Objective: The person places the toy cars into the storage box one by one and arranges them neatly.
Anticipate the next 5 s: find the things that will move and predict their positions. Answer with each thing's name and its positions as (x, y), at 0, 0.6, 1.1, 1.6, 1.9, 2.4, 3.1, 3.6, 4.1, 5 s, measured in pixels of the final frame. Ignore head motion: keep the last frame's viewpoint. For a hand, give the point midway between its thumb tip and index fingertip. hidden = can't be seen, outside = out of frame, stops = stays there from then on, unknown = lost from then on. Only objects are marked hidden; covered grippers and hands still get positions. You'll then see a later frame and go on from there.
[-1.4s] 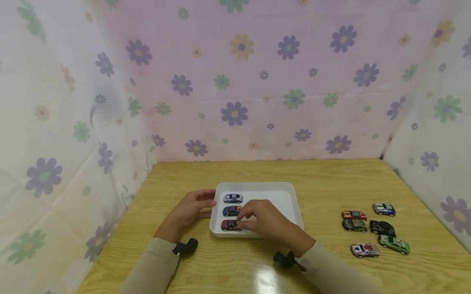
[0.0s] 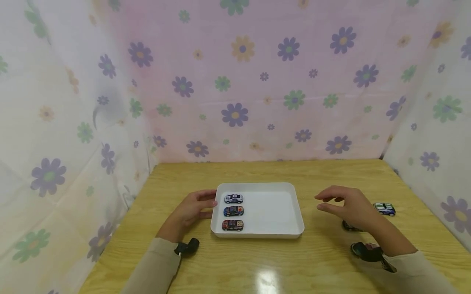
red and orange toy car: (354, 215) (354, 215) (354, 215) (354, 215) (353, 215) (353, 215) (354, 213) (352, 210) (352, 207) (343, 202)
right hand: (311, 203) (337, 202) (347, 206) (348, 210) (349, 210) (350, 212) (350, 213) (349, 212) (349, 207) (342, 198)

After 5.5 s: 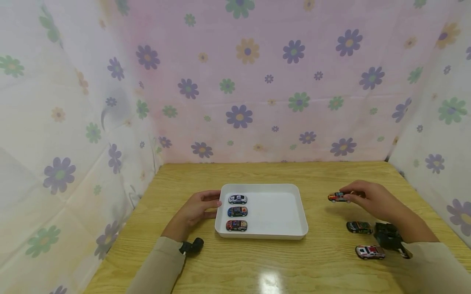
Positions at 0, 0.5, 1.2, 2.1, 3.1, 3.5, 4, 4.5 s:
red and orange toy car: (339, 197) (329, 193) (315, 189) (295, 188) (277, 190) (273, 193) (271, 198) (269, 200)
right hand: (338, 194) (327, 190) (313, 186) (292, 185) (273, 187) (270, 190) (266, 195) (264, 197)

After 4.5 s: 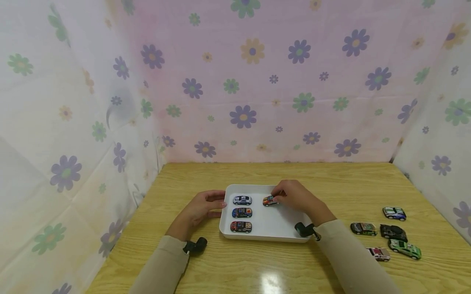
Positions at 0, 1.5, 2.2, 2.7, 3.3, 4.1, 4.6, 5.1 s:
right hand: (268, 198) (263, 200) (264, 199) (270, 196) (294, 194) (338, 205) (362, 218) (362, 223)

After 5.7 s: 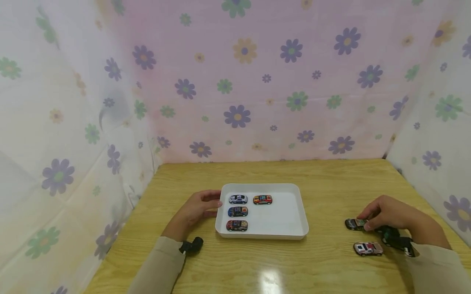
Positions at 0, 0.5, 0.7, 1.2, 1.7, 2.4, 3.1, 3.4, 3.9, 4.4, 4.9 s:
dark green patterned toy car: (357, 225) (354, 224) (353, 224) (351, 224) (349, 223) (345, 217) (337, 208) (334, 204) (325, 199) (310, 195) (297, 195)
right hand: (357, 223) (353, 223) (352, 223) (349, 223) (347, 222) (342, 214) (336, 207) (332, 203) (323, 199) (309, 195) (295, 196)

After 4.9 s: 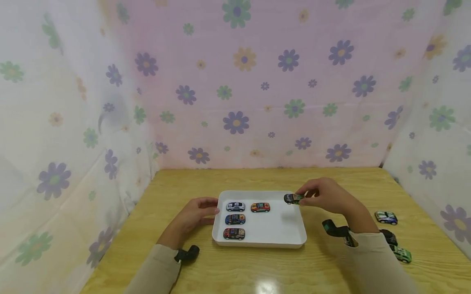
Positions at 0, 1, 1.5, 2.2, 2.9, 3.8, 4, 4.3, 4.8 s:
dark green patterned toy car: (294, 198) (281, 206) (276, 211) (272, 214) (266, 214) (262, 219) stops
right hand: (292, 200) (279, 207) (273, 211) (269, 214) (264, 215) (259, 220) (260, 220) stops

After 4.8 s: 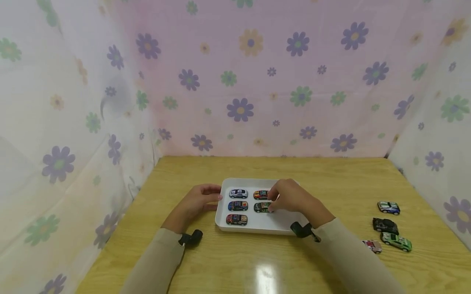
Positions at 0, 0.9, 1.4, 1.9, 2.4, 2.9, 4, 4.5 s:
right hand: (263, 206) (296, 205) (332, 214) (340, 220) (339, 218) (351, 224) (355, 233) (356, 234)

